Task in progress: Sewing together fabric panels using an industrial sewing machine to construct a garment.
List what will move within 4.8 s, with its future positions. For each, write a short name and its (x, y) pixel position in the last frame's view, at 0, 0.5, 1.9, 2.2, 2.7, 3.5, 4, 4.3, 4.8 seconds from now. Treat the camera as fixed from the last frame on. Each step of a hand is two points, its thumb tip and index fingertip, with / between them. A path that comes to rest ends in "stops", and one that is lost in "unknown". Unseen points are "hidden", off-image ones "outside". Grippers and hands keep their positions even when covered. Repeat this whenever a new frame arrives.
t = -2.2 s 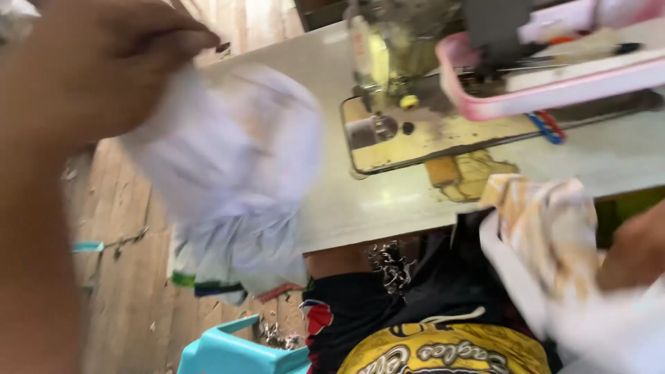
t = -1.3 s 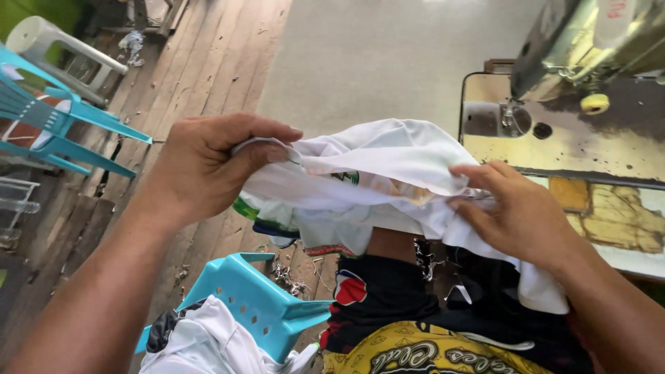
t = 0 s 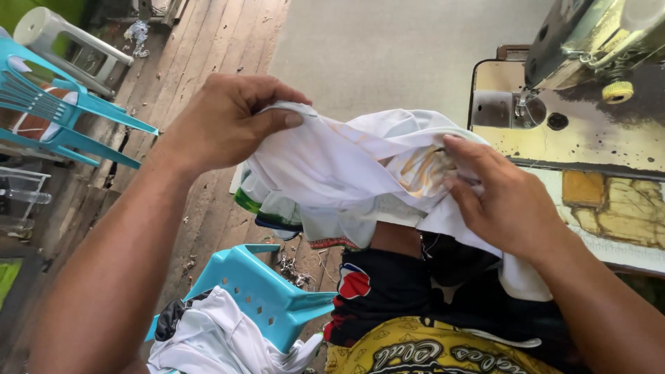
white jersey with green trim: (348, 175) (350, 171) (296, 178) (284, 162) (273, 164) (117, 218) (173, 90) (379, 121) (380, 95)
black and white fabric panel: (478, 249) (486, 243) (523, 245) (471, 260) (442, 226) outside (416, 283) (500, 278) (489, 264)
left hand: (298, 117)/(309, 109) (290, 139)/(306, 116) outside outside outside outside outside (488, 66)/(498, 21) (503, 159)/(469, 174)
right hand: (448, 183)/(444, 139) (472, 160)/(466, 153) (574, 39)/(566, 43) (405, 109)/(410, 95) (370, 68)/(371, 79) unknown

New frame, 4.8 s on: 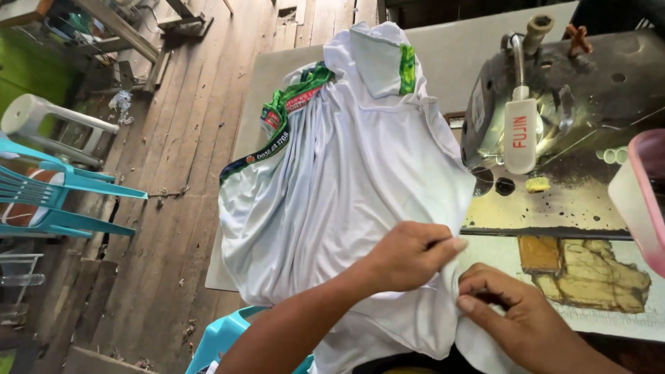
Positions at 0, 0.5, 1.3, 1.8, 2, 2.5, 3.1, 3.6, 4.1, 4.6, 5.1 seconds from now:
white jersey with green trim: (343, 187) (333, 190) (332, 192) (328, 191) (333, 184) (351, 200) (358, 188) (360, 187) (370, 188) (348, 205) (355, 204)
black and white fabric panel: (473, 348) (478, 351) (436, 339) (440, 343) (447, 339) (541, 293) (537, 283) (535, 272) (571, 331) (527, 339) (537, 346)
left hand: (466, 246)/(437, 262) (407, 220)/(398, 234) (314, 206)/(313, 200) (383, 161)/(381, 157) (422, 150)/(423, 146) (440, 180)/(441, 155) (462, 213)/(459, 173) (482, 220)/(480, 156) (453, 242)/(458, 215) (425, 215)/(421, 220) (461, 227)/(460, 174)
right hand: (462, 300)/(460, 300) (448, 287)/(424, 258) (401, 284)/(397, 270) (410, 282)/(411, 275) (416, 278)/(416, 270) (491, 202)/(491, 198) (498, 194)/(539, 214) (505, 185)/(537, 199) (559, 276)/(516, 262) (488, 287)/(478, 276) (501, 303)/(498, 297)

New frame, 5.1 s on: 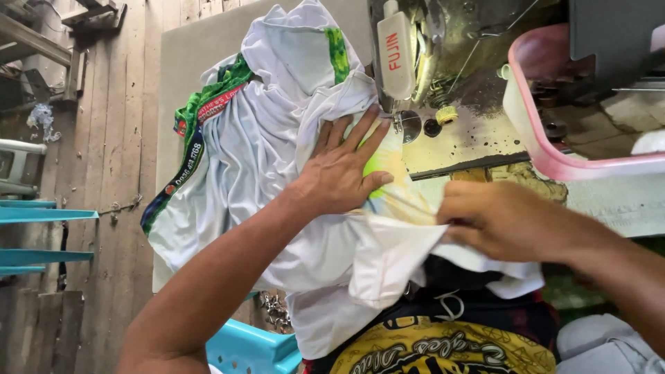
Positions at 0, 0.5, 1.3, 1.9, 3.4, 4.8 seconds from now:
white jersey with green trim: (286, 171) (288, 162) (290, 160) (293, 172) (276, 191) (276, 191)
black and white fabric panel: (473, 270) (476, 263) (473, 260) (499, 270) (257, 330) (369, 327)
left hand: (393, 173)/(385, 120) (385, 141)/(390, 108) (333, 198)/(336, 175) (385, 229)/(381, 199) (86, 168)/(138, 175) (178, 306)/(174, 295)
right hand: (438, 238)/(435, 233) (428, 219)/(413, 200) (409, 213)/(378, 182) (458, 237)/(465, 234) outside/(385, 314) (425, 283)/(413, 272)

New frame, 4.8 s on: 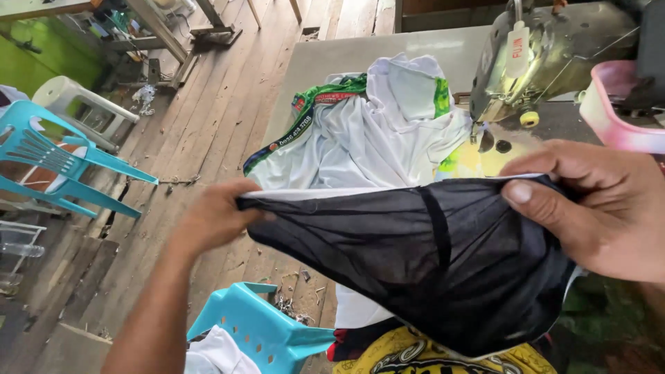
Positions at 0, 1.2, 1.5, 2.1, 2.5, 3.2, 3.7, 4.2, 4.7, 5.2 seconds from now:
white jersey with green trim: (359, 145) (359, 145) (359, 145) (359, 145) (370, 134) (366, 127) (373, 124) (372, 130) (373, 125) (364, 128)
black and white fabric panel: (436, 249) (396, 275) (374, 290) (431, 230) (419, 233) (429, 221) (447, 204) (436, 214) (440, 209) (435, 203)
left hand: (272, 219)/(270, 211) (275, 219)/(279, 219) (228, 222)/(234, 231) (443, 138)/(444, 136) (438, 144)/(437, 141) (440, 134)/(436, 132) (475, 140)/(478, 134) (462, 147)/(465, 142) (461, 149)/(458, 143) (425, 140)/(435, 145)
right hand: (507, 186)/(497, 184) (526, 286)/(502, 281) (510, 328)/(490, 323) (520, 259)/(499, 229) (509, 218)/(506, 221) (580, 273)/(591, 292) (501, 182)/(491, 171) (480, 179)/(477, 171) (481, 175)/(473, 164) (475, 173)/(469, 160)

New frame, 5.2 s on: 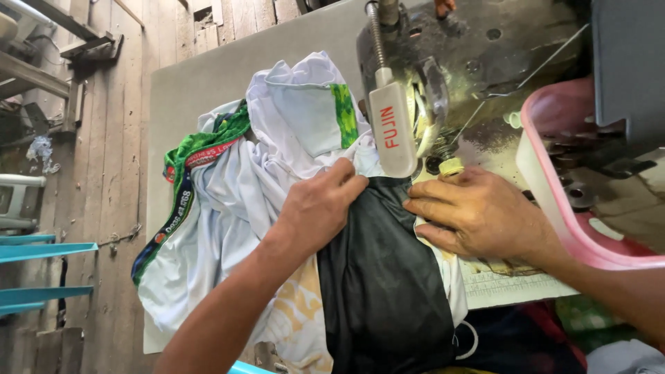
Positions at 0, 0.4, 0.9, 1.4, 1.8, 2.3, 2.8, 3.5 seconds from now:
black and white fabric panel: (379, 275) (378, 280) (379, 281) (380, 282) (379, 285) (380, 290) (384, 286) (392, 281)
left hand: (346, 184)/(360, 184) (367, 189)/(380, 186) (385, 196)/(396, 189) (380, 188)/(387, 194) (388, 188)/(391, 189) (397, 220)/(397, 189) (402, 230)/(395, 179) (410, 224)/(401, 173)
right hand: (416, 226)/(405, 207) (416, 226)/(404, 209) (418, 226)/(404, 208) (417, 226)/(408, 214) (420, 232)/(405, 214) (426, 238)/(404, 215) (434, 231)/(407, 202) (436, 185)/(422, 164)

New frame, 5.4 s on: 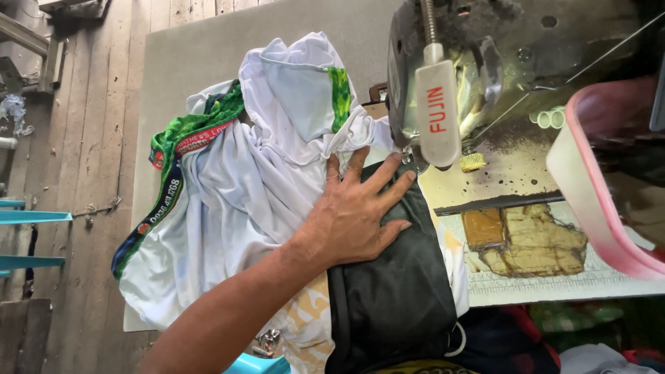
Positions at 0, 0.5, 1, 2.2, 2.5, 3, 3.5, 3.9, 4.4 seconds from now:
white jersey with green trim: (255, 187) (255, 192) (252, 195) (250, 192) (249, 218) (249, 218) (249, 218) (249, 218) (278, 229)
black and white fabric panel: (390, 275) (390, 280) (388, 284) (386, 293) (387, 296) (376, 297) (369, 291) (395, 279) (489, 263)
left hand: (407, 226)/(411, 174) (407, 223)/(410, 171) (408, 224)/(411, 172) (411, 221)/(416, 172) (369, 347)/(381, 321) outside (299, 361)/(272, 319) (334, 266)/(339, 221) (337, 219)/(350, 206)

